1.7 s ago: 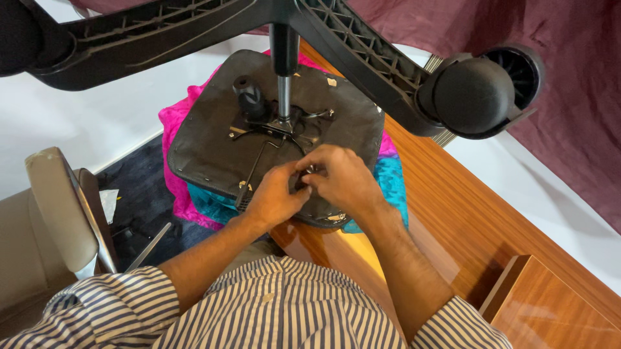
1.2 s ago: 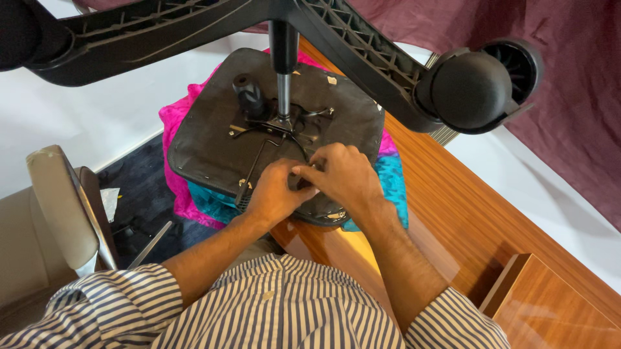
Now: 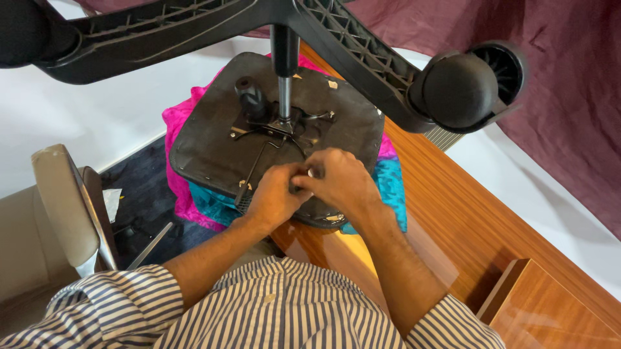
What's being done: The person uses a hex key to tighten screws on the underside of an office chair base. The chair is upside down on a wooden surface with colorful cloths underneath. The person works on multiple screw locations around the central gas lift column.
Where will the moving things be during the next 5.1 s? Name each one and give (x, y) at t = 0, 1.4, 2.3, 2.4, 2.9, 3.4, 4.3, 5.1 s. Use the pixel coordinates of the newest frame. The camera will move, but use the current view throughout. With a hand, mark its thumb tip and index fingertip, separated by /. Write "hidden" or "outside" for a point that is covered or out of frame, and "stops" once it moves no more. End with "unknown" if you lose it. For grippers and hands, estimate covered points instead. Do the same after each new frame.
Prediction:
right hand: (302, 182)/(309, 169) (301, 183)/(306, 172) (292, 182)/(302, 160) (291, 184)/(284, 165) (297, 182)/(302, 170) (298, 180)/(308, 167) (295, 177)/(292, 161) (295, 173)/(310, 162)

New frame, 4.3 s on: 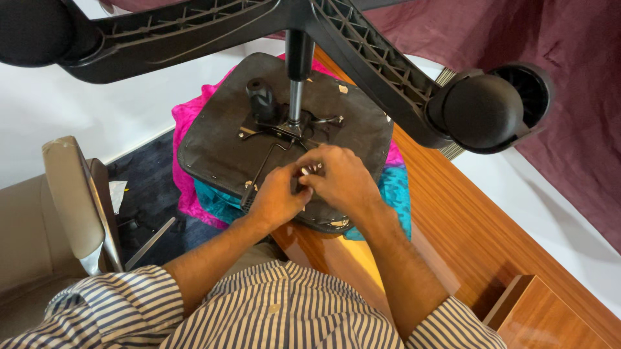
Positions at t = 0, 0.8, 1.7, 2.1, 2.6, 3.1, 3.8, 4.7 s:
right hand: (301, 180)/(299, 164) (301, 175)/(316, 166) (296, 168)/(313, 171) (306, 178)/(308, 169) (302, 175)/(310, 171) (304, 172)/(312, 167) (304, 191)/(295, 170) (300, 180)/(295, 167)

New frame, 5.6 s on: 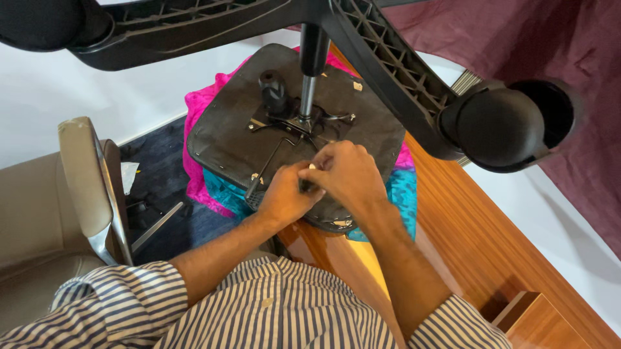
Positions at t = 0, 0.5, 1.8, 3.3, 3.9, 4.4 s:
small metal hex key tool with dark grip: (311, 171) (316, 176) (326, 175) (323, 175) (317, 172) (318, 168)
left hand: (322, 189)/(317, 173) (326, 190)/(321, 178) (328, 191)/(330, 173) (330, 194)/(329, 167) (324, 185)/(327, 155) (324, 186)/(317, 156)
right hand: (307, 175)/(321, 166) (314, 168)/(326, 167) (320, 183)/(315, 164) (317, 178)/(325, 169) (312, 177)/(304, 162) (317, 172)/(329, 164)

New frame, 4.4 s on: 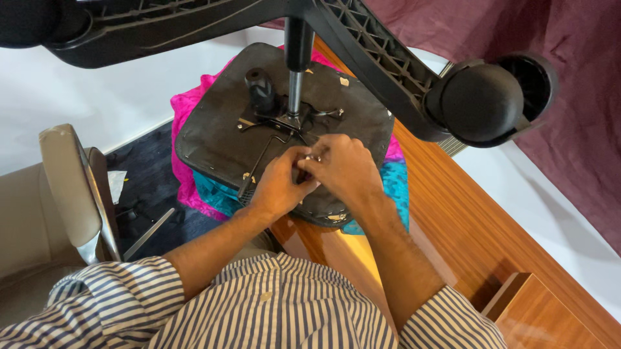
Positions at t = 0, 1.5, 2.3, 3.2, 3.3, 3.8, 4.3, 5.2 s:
left hand: (316, 180)/(308, 151) (322, 186)/(315, 164) (319, 187)/(313, 170) (316, 182)/(315, 163) (322, 184)/(318, 165) (317, 182)/(312, 165) (315, 178)/(313, 154) (316, 182)/(311, 164)
right hand: (309, 166)/(320, 158) (314, 170)/(326, 163) (311, 174)/(325, 168) (310, 168)/(304, 152) (306, 168)/(312, 155) (306, 171)/(320, 161) (302, 172)/(297, 150) (309, 165)/(322, 159)

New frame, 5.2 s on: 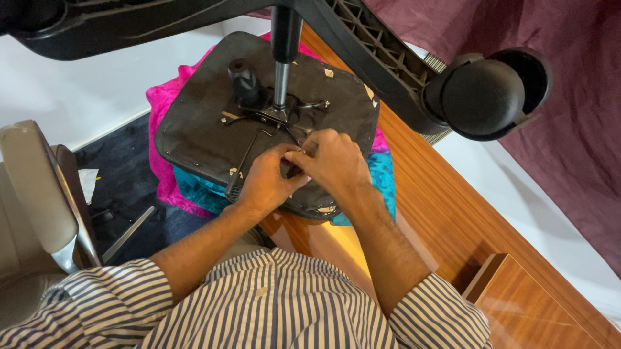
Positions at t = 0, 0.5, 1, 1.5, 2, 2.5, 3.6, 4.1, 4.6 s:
right hand: (296, 160)/(309, 155) (294, 166)/(295, 145) (295, 166)/(295, 152) (293, 160)/(309, 161) (294, 164)/(293, 149) (297, 162)/(295, 150) (295, 163)/(290, 150) (291, 163)/(305, 158) (291, 161)/(296, 143)

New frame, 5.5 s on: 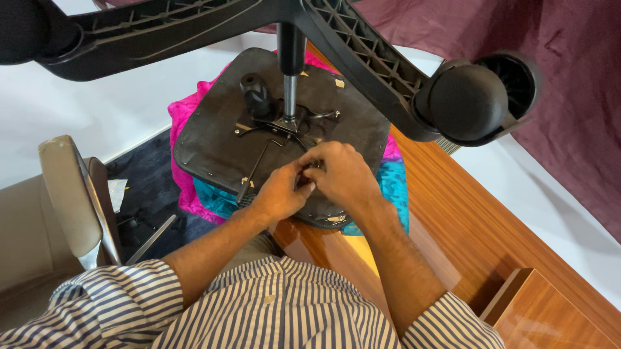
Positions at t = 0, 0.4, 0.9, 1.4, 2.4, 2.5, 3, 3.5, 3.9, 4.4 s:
small metal hex key tool with dark grip: (311, 168) (310, 167) (303, 172) (312, 166) (305, 167) (302, 170) stops
left hand: (314, 185)/(315, 166) (312, 186)/(313, 170) (316, 186)/(310, 172) (318, 182)/(316, 162) (304, 189)/(302, 162) (303, 186)/(305, 166) (304, 186)/(296, 169) (307, 187)/(300, 166) (311, 186)/(308, 167) (304, 190)/(298, 171)
right hand: (303, 170)/(300, 160) (301, 173)/(301, 159) (302, 163)/(319, 162) (308, 176)/(306, 159) (306, 169)/(298, 157) (297, 184)/(292, 165) (293, 165)/(299, 150) (300, 169)/(294, 156) (301, 171)/(294, 164) (296, 171)/(302, 159)

